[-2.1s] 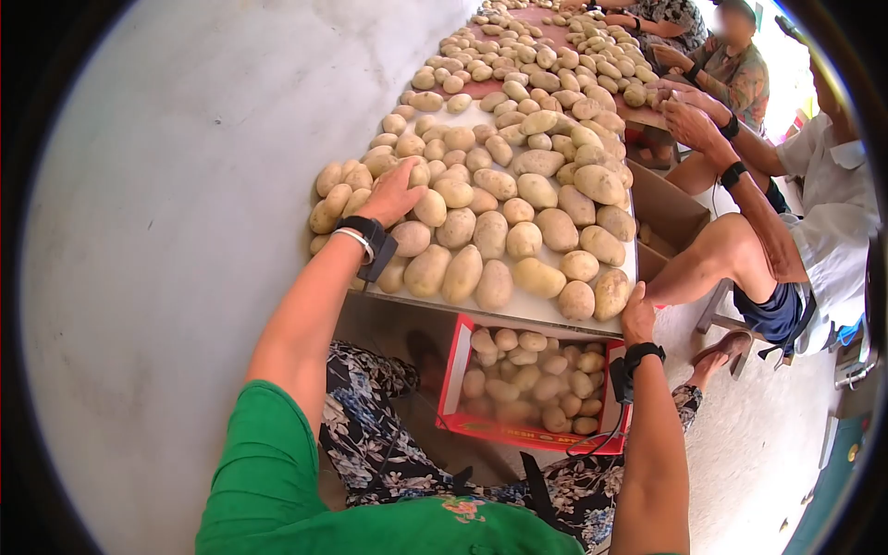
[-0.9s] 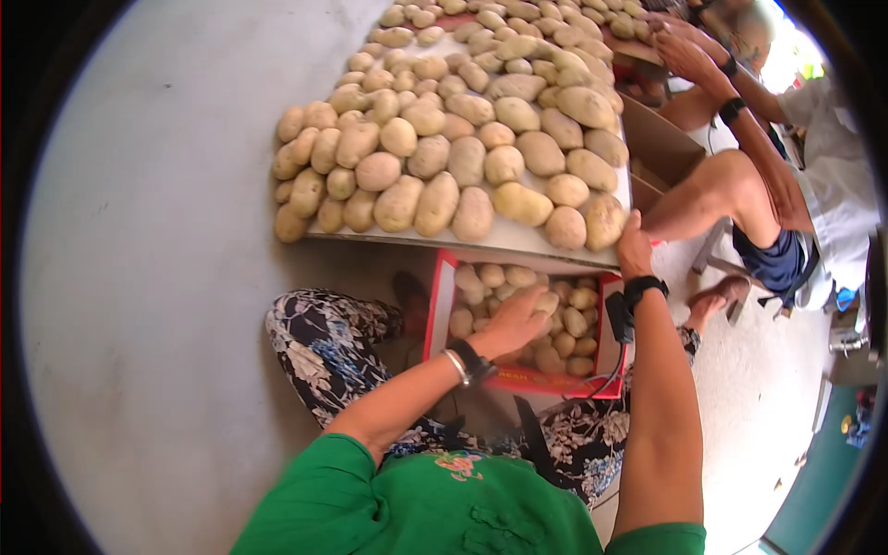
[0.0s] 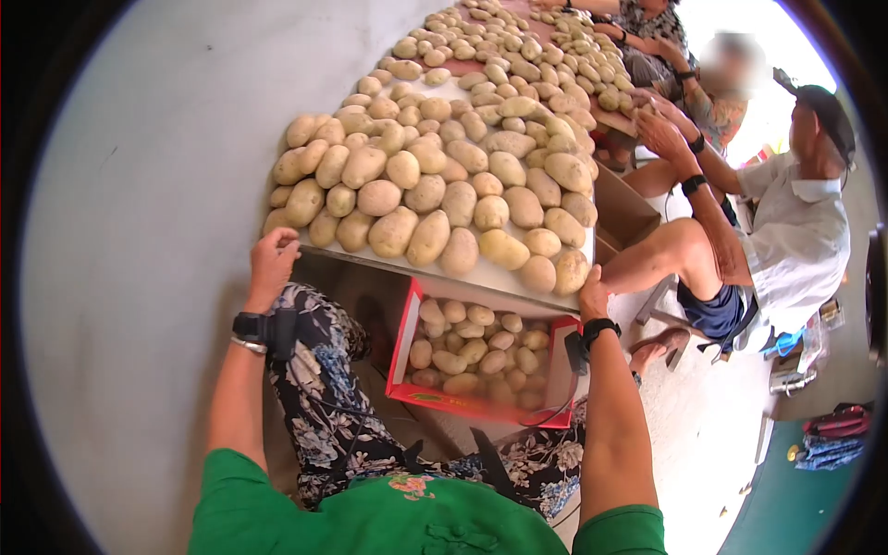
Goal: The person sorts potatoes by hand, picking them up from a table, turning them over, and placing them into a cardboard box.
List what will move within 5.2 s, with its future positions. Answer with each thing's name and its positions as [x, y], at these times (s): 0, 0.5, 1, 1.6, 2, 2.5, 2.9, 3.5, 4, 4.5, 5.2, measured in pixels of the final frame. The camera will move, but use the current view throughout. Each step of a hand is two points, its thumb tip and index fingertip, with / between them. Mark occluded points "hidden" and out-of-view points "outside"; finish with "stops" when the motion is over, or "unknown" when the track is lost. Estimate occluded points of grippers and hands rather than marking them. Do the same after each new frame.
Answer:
left hand: [293, 244]/[294, 239] [302, 229]/[305, 229] [304, 219]/[307, 219] [295, 232]/[295, 225] [279, 237]/[278, 231] [275, 242]/[274, 238] [278, 241]/[276, 241] [276, 244]/[274, 243] stops
right hand: [595, 263]/[586, 284] [598, 262]/[588, 283] [611, 267]/[607, 269] [622, 258]/[611, 272] [618, 247]/[606, 266] [594, 231]/[585, 250] [585, 229]/[578, 250] [578, 228]/[571, 248] [573, 230]/[567, 251] stops

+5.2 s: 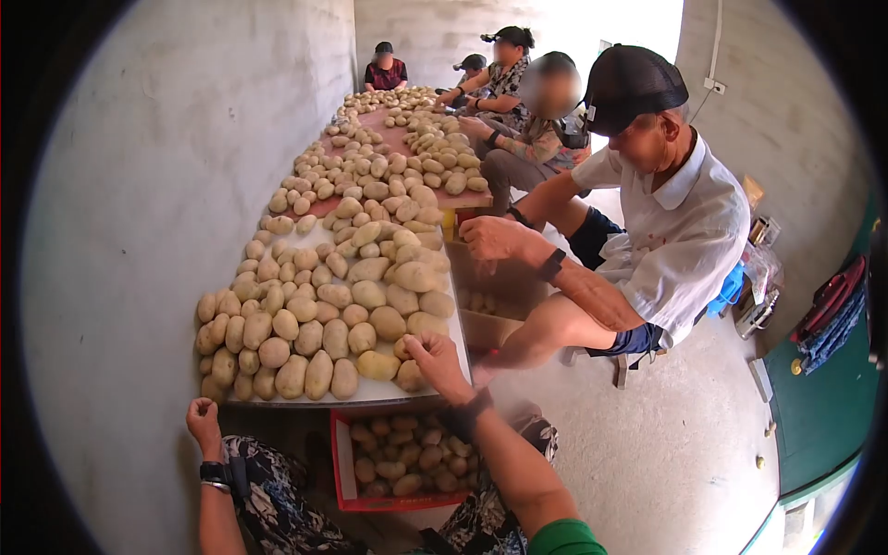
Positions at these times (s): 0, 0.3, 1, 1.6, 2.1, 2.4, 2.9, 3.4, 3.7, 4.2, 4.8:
long pale greenish potato: hidden hidden hidden hidden [400, 466] [336, 402] [303, 352] stops
left hand: [211, 404]/[209, 405] [211, 404]/[208, 405] [262, 426]/[261, 423] [401, 472]/[404, 465] [398, 465]/[397, 453] [337, 406]/[326, 391] [314, 368]/[310, 345] [367, 460]/[369, 451] [376, 482]/[372, 466] [380, 473]/[382, 459] [394, 423]/[392, 393]
right hand: [407, 337]/[410, 354] [403, 339]/[408, 355] [461, 322]/[457, 333] [487, 310]/[486, 325] [479, 303]/[479, 319] [474, 304]/[474, 320] [482, 304]/[479, 316] [477, 305]/[474, 320] [473, 305]/[474, 321] [469, 307]/[467, 321] [483, 302]/[482, 318]

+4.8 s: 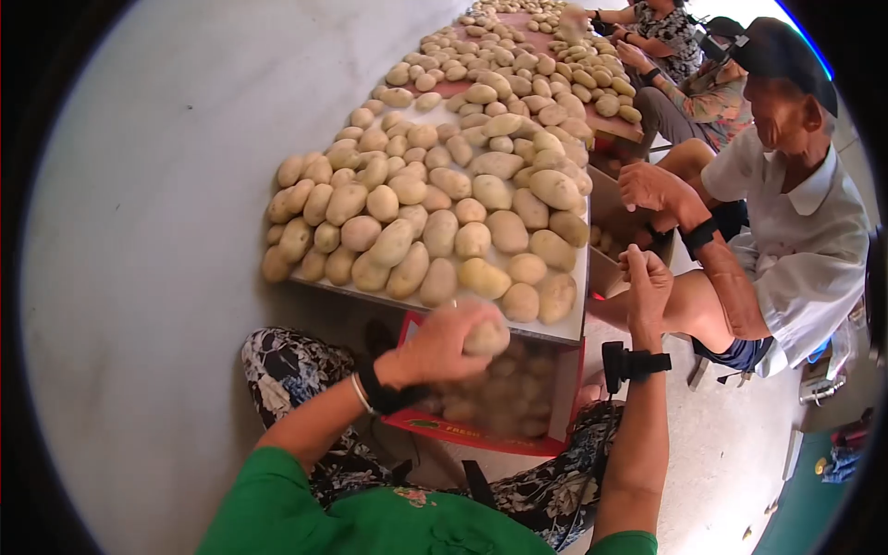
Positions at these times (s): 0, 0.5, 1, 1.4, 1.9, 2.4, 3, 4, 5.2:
plump tan potato: [484, 337] [436, 201] [424, 207] stops
oval beige potato: hidden hidden hidden hidden hidden hidden [453, 396] [405, 232] [405, 232]
left hand: [487, 358]/[497, 321] [422, 231]/[442, 213] [330, 261]/[334, 251] [300, 279]/[303, 272] [301, 284]/[309, 276] [291, 286]/[295, 277] [317, 251]/[316, 242] [386, 236]/[385, 214] [429, 274]/[416, 226]
right hand: [632, 246]/[625, 265] [638, 245]/[630, 264] [640, 241]/[627, 252] [504, 339]/[503, 356] [496, 420]/[498, 417] [491, 417]/[488, 416] [463, 408]/[463, 381] [439, 386]/[445, 387] [444, 430]/[456, 417]

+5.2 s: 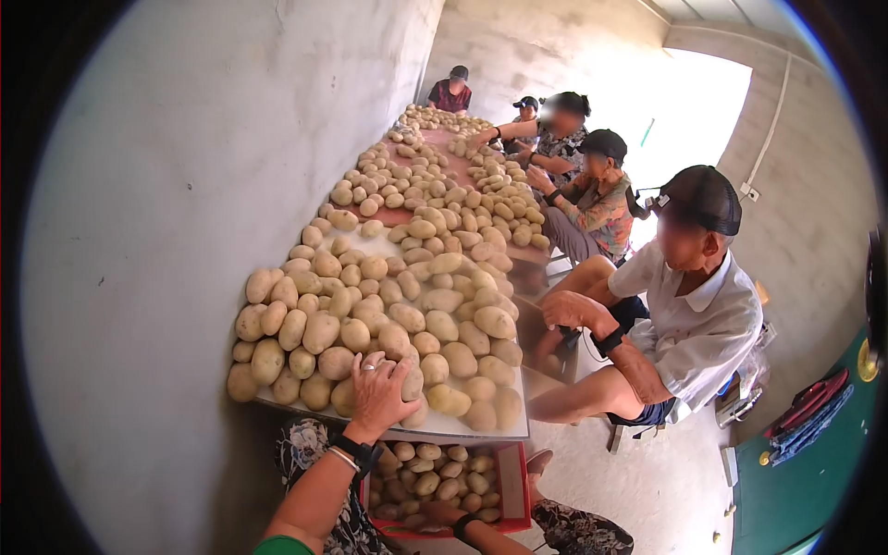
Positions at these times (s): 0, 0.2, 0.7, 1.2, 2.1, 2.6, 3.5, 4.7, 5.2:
oval yellowish potato: hidden [422, 516] [472, 476] [485, 380] [423, 343] stops
round speckled potato: hidden hidden hidden hidden hidden hidden hidden [463, 440] [459, 373]
left hand: [418, 401]/[409, 362] [417, 400]/[405, 363] [410, 402]/[405, 364] [411, 401]/[406, 366] [413, 398]/[403, 368] [386, 371]/[376, 346] [350, 366]/[347, 350] [399, 385]/[392, 363] [396, 383]/[394, 366]
right hand: [417, 529]/[422, 516] [421, 523]/[424, 516] [475, 479]/[465, 464] [486, 392]/[492, 363] [430, 364]/[430, 356] [415, 489]/[412, 473] [377, 465]/[376, 445] [456, 460]/[462, 424] [458, 382]/[457, 366]

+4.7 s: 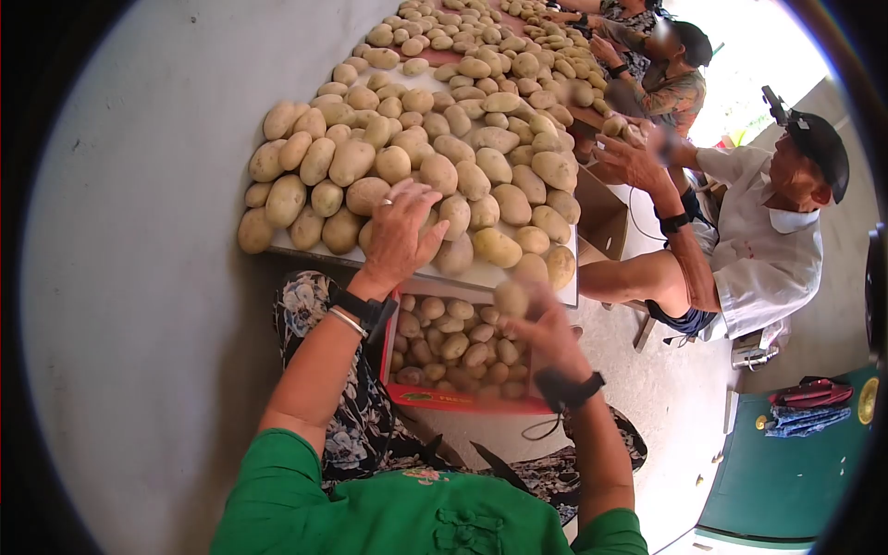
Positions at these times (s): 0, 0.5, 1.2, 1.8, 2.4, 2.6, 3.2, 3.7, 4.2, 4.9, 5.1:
round speckled potato: [512, 298] [512, 219] stops
oval golden potato: hidden hidden hidden hidden [478, 359] [511, 337] [542, 198] stops
round tan potato: hidden hidden hidden hidden hidden hidden hidden hidden hidden [462, 349] [521, 247]
left hand: [443, 222]/[437, 194] [439, 220]/[438, 199] [442, 209]/[442, 189] [438, 205]/[438, 192] [443, 205]/[441, 192] [438, 203]/[436, 190] [411, 194]/[410, 181] [419, 198]/[418, 183] [407, 192]/[407, 177] [409, 193]/[411, 180] [414, 192]/[416, 178]
right hand: [502, 323]/[514, 279] [511, 229]/[511, 211] [491, 355]/[495, 335] [488, 348]/[494, 344] [474, 370]/[479, 345] [508, 355]/[507, 322] [548, 195]/[559, 194] [530, 295]/[523, 301] [467, 360]/[473, 341] [461, 355]/[459, 335] [525, 248]/[528, 225]

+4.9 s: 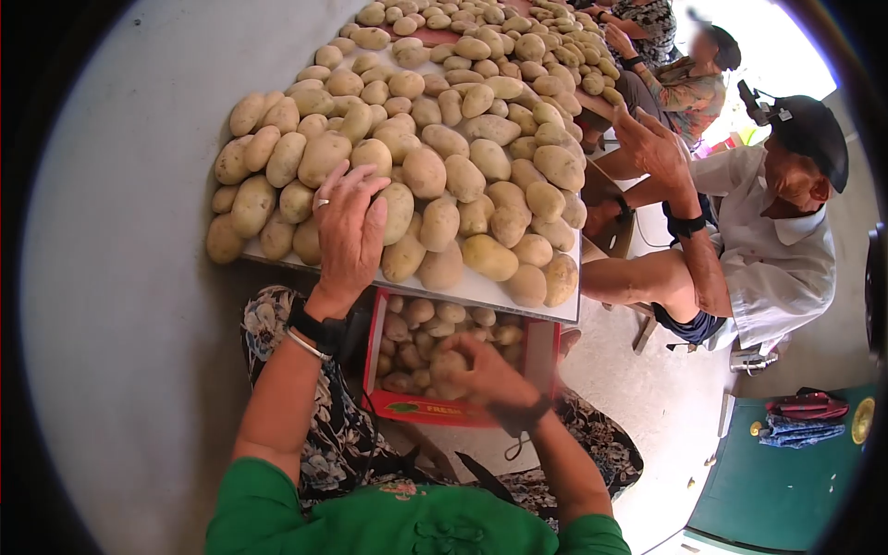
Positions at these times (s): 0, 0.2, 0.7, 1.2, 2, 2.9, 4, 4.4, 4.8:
round tan potato: [448, 369] [517, 265] [504, 178] stops
blemished yellow potato: hidden hidden hidden hidden hidden [583, 253] [557, 240] stops
left hand: [382, 201]/[386, 182] [387, 199]/[391, 179] [364, 191]/[364, 173] [371, 201]/[372, 184] [352, 201]/[363, 181] [393, 200]/[396, 181] [379, 200]/[382, 182] stops
right hand: [446, 378]/[445, 354] [521, 268]/[527, 238] [506, 179]/[510, 175] [466, 341]/[467, 340] [445, 353]/[444, 345] [579, 277]/[597, 240] [508, 364]/[509, 358] [470, 378]/[474, 373] [446, 391]/[442, 379]

